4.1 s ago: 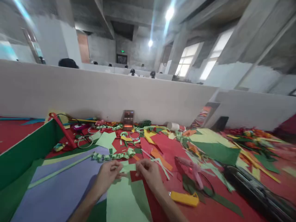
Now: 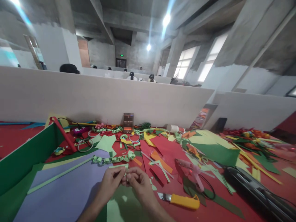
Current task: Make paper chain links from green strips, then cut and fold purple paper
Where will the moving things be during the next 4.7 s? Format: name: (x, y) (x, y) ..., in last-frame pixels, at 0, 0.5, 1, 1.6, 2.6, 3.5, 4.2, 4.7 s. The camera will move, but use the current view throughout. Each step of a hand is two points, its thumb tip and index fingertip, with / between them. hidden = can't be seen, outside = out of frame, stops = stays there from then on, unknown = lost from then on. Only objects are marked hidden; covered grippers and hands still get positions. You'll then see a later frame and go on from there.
short light green paper strip: (126, 174) (126, 179) (127, 176) (127, 173) (130, 169) (134, 160) (129, 164) (128, 166)
light green paper chain: (113, 160) (113, 160) (113, 160) (113, 160) (113, 160) (102, 162) stops
left hand: (127, 167)/(123, 181) (130, 177)/(129, 186) (130, 177)/(131, 181) (128, 175)/(132, 174) (127, 173)/(130, 174) (122, 160)/(128, 156) (122, 159)/(123, 156) (123, 161)/(124, 157)
right hand: (128, 174)/(126, 171) (131, 169)/(131, 173) (131, 171)/(128, 175) (131, 172)/(127, 167) (133, 178)/(131, 168) (141, 157)/(141, 153) (135, 159)/(135, 156) (132, 160)/(132, 156)

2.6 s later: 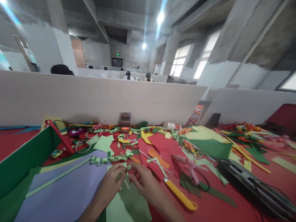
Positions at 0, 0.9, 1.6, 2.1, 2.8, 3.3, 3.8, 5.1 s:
short light green paper strip: (128, 168) (132, 159) (127, 163) (125, 166) (128, 163) (128, 160) (125, 163) (123, 161)
light green paper chain: (110, 160) (100, 162) (99, 163) (99, 163) (100, 163) stops
yellow utility knife: (179, 194) (172, 192) stops
left hand: (125, 172)/(128, 172) (120, 159)/(126, 156) (120, 159)/(120, 156) (121, 161)/(121, 156) (124, 166)/(123, 161) (123, 163)/(122, 159) (124, 162)/(124, 159) (124, 163)/(122, 161)
right hand: (131, 176)/(128, 166) (138, 155)/(139, 152) (132, 158)/(132, 155) (130, 159)/(130, 155) (134, 158)/(133, 153) (133, 158)/(134, 157) (128, 164)/(126, 162) (188, 175)/(196, 177)

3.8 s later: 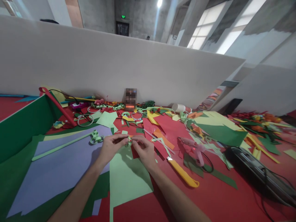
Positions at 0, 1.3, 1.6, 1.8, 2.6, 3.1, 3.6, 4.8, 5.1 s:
pink hot glue gun: (196, 147) (196, 147) (204, 147) (210, 146) (178, 132) (155, 142) stops
right hand: (133, 141)/(131, 139) (199, 158)/(206, 160) unknown

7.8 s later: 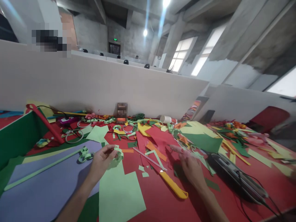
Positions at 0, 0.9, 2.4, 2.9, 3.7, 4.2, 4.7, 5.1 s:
short light green paper strip: (118, 150) (118, 149) (125, 156) (127, 157) (125, 158) (124, 160) stops
light green paper chain: (92, 156) (91, 156) (98, 156) stops
left hand: (118, 149)/(116, 148) (118, 150)/(117, 148) (123, 155)/(124, 153) (124, 158)/(127, 155) (124, 156)/(125, 158) (125, 159)/(124, 164) (125, 158)/(122, 163) (125, 160)/(122, 165)
right hand: (180, 151)/(178, 154) (126, 156)/(126, 150) (128, 160)/(128, 160) (129, 159)/(129, 160) (128, 159)/(128, 160) (127, 161)/(125, 161) stops

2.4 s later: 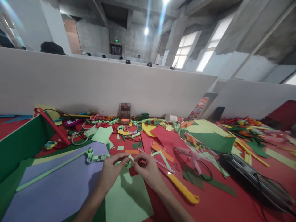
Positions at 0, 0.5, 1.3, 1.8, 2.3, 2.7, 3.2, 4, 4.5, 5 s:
short light green paper strip: (130, 158) (132, 159) (131, 160) (130, 162) (129, 162) (129, 164) (129, 164) (131, 158) stops
left hand: (128, 157)/(129, 155) (129, 160)/(132, 156) (129, 158)/(130, 160) (130, 161)/(130, 166) (130, 160)/(127, 166) (130, 162)/(127, 167) (127, 155)/(128, 159) stops
right hand: (133, 162)/(134, 162) (134, 161)/(135, 162) (133, 161)/(133, 162) (132, 163)/(131, 163) (132, 163)/(131, 164) (132, 165)/(131, 165) (132, 164)/(131, 164) (132, 160)/(133, 160) (131, 161)/(132, 161) (137, 155)/(135, 153)

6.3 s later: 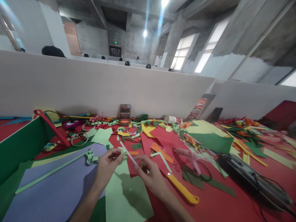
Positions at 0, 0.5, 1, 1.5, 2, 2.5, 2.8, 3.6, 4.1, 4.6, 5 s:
translucent glue stick: (129, 154) (128, 154) (128, 154) (128, 155) (128, 154) (129, 154) (130, 153) (132, 151) (141, 145) (132, 149) (126, 157)
right hand: (135, 165)/(133, 160) (136, 162)/(132, 160) (136, 162)/(132, 161) (136, 163)/(134, 164) (137, 161)/(134, 167) (139, 158)/(134, 160) (141, 157)/(135, 158) (144, 156)/(140, 157) (149, 152)/(146, 153) (142, 157)/(139, 158) (137, 165)/(133, 165)

